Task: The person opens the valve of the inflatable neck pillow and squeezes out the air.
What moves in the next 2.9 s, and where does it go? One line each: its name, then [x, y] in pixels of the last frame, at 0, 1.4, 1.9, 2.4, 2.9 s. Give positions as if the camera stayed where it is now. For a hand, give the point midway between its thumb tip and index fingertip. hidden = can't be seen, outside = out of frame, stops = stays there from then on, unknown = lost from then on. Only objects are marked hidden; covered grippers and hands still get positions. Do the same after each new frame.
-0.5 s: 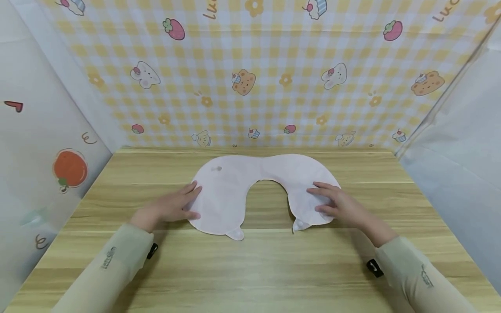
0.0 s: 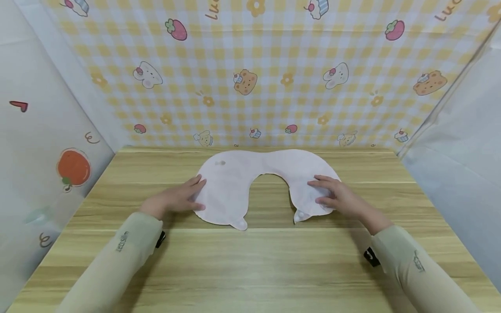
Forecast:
left hand: [202, 194] [198, 219] [195, 219] [198, 222] unknown
right hand: [311, 193] [295, 186] [294, 192] [297, 192] unknown

